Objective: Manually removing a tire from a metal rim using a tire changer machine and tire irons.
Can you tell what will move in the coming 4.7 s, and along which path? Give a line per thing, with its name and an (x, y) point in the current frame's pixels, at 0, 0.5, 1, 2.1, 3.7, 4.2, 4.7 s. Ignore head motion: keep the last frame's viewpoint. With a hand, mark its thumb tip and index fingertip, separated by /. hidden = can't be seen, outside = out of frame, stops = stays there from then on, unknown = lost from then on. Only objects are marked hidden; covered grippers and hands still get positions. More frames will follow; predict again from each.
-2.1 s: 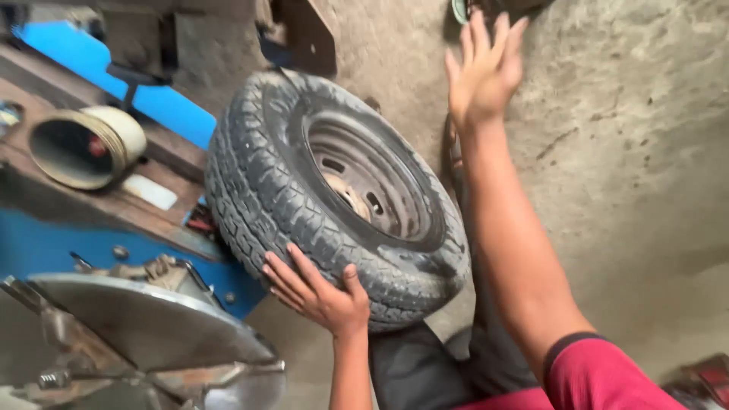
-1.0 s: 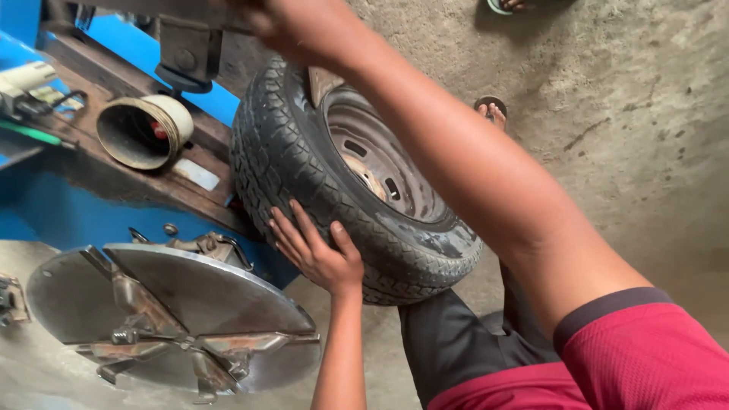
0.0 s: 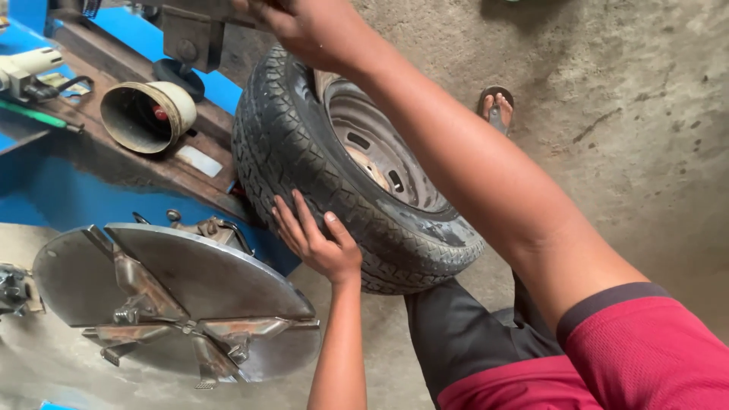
car tire on steel rim: (353, 173) (364, 169) (374, 164) (374, 174) (369, 155) (364, 150) (361, 159)
bead breaker arm with blade and handle: (226, 11) (268, 8) (268, 8) (268, 8) (268, 8) outside outside
left hand: (329, 208)/(298, 186) (331, 203)/(298, 181) (337, 202)/(305, 181) (341, 209)/(307, 186) (381, 195)/(355, 166) (377, 197)/(350, 169) (361, 171)/(335, 140)
right hand: (267, 13)/(259, 3) (416, 217)/(419, 187) (414, 227)/(421, 194) (417, 236)/(419, 207) (407, 238)/(416, 189) unknown

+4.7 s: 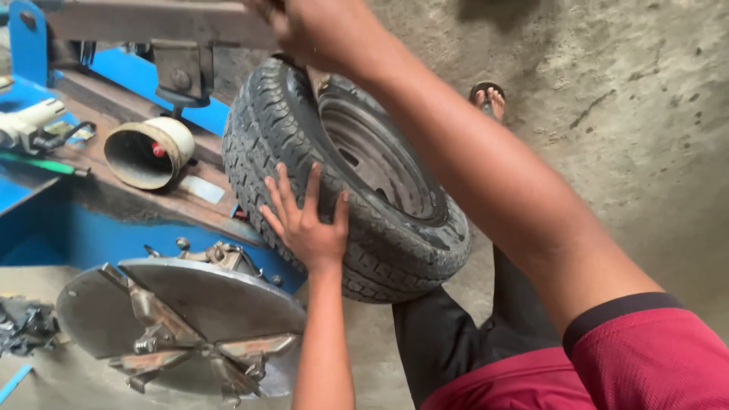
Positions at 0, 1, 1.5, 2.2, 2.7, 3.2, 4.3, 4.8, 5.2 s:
car tire on steel rim: (346, 180) (342, 181) (338, 176) (329, 182) (302, 211) (306, 191) (331, 210) (328, 208) (321, 202)
bead breaker arm with blade and handle: (222, 25) (204, 45) stops
red-handled brush: (157, 149) (157, 149) (157, 149) (157, 149) (157, 149) (139, 170) (322, 114) (311, 88) (302, 89)
left hand: (348, 192)/(318, 165) (336, 199)/(312, 176) (337, 203)/(312, 177) (331, 203)/(306, 179) (330, 208)/(309, 187) (323, 219)/(299, 191) (330, 213)/(313, 188) stops
right hand: (258, 4)/(259, 5) (442, 189)/(443, 152) (478, 137)/(476, 96) (348, 233)/(357, 181) (211, 136)/(202, 118) (142, 176)/(121, 158) (313, 119)/(314, 112) (300, 88)/(307, 83) (296, 76)/(306, 74)

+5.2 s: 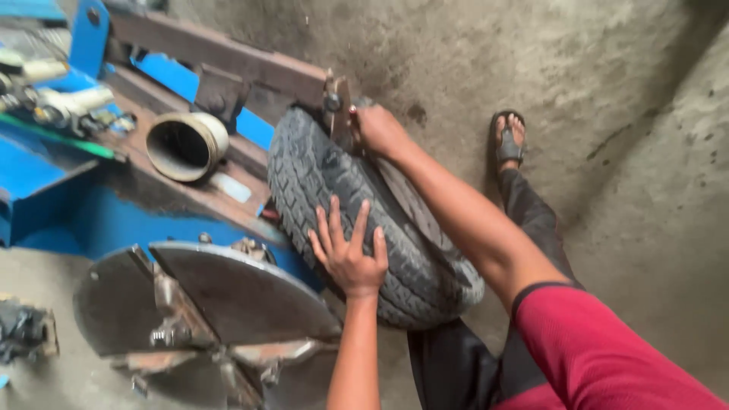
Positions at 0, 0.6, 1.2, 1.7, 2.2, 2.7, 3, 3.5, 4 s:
car tire on steel rim: (372, 219) (379, 225) (372, 212) (369, 221) (373, 211) (372, 203) (372, 204) (378, 204) (369, 204)
bead breaker arm with blade and handle: (271, 73) (271, 73) (271, 73) (271, 73) (271, 73) (280, 48) (285, 33) (271, 41) (290, 56)
red-handled brush: (353, 118) (380, 119) (206, 154) (216, 172) stops
left hand: (378, 227)/(368, 203) (379, 223)/(367, 197) (371, 223)/(354, 204) (369, 213)/(358, 189) (367, 213)/(355, 189) (363, 202)/(352, 177) (355, 192)/(344, 168) (355, 185)/(342, 163) (349, 188)/(338, 165)
right hand: (353, 106)/(360, 106) (360, 124)/(371, 121) (218, 159)/(212, 147) (366, 6)/outside (474, 25)/(506, 11) unknown

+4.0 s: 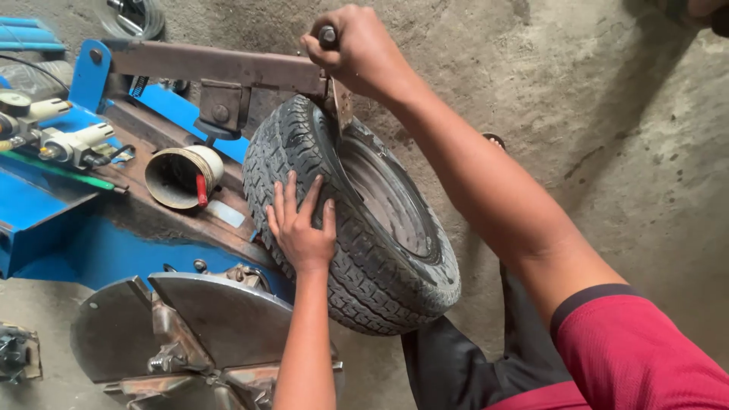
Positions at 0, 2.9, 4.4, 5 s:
bead breaker arm with blade and handle: (271, 72) (264, 105) (255, 115) (248, 124)
left hand: (331, 200)/(320, 177) (339, 212)/(322, 195) (342, 219)/(325, 199) unknown
right hand: (301, 40)/(315, 50) (282, 99)/(284, 100) (273, 142)/(294, 137) (270, 137)/(293, 139)

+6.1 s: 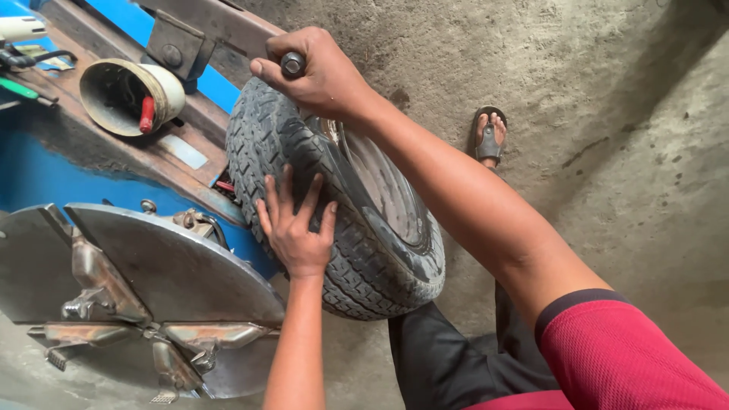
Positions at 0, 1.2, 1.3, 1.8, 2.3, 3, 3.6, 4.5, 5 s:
car tire on steel rim: (336, 199) (316, 180) (313, 177) (324, 166) (326, 166) (314, 157) (310, 157) stops
bead breaker arm with blade and handle: (233, 28) (245, 12) (250, 7) (261, 0) (259, 9) (258, 19) (261, 29) (263, 36) (262, 36)
left hand: (335, 202)/(320, 176) (296, 153)/(283, 125) (293, 146)/(280, 119) (306, 161)/(293, 134) (307, 164)/(294, 139) (307, 160)/(290, 138) stops
right hand: (251, 63)/(286, 71) (277, 20)/(294, 20) (276, 40)/(310, 38) (274, 52)/(319, 47) (280, 48)/(321, 48) (280, 34)/(313, 43) (280, 43)/(306, 53) (272, 38)/(306, 52) (272, 37)/(306, 51)

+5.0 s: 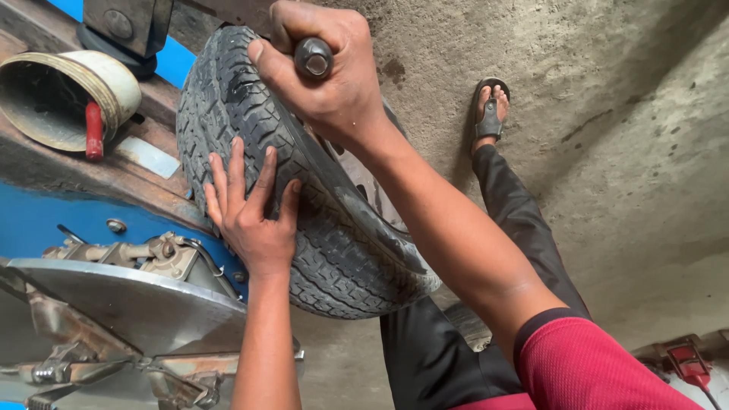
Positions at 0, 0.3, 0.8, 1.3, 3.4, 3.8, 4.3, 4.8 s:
car tire on steel rim: (304, 180) (308, 184) (318, 209) (314, 191) (351, 200) (348, 204) (345, 209) (334, 209)
bead breaker arm with blade and handle: (228, 9) (227, 3) (219, 10) (219, 10) outside outside outside outside
left hand: (302, 181)/(276, 152) (300, 184)/(275, 153) (298, 215)/(269, 186) (366, 317)/(341, 298) (356, 285)/(300, 265) unknown
right hand: (255, 52)/(304, 66) (259, 56)/(310, 68) (405, 188)/(398, 167) (409, 235)/(398, 222) outside outside outside outside

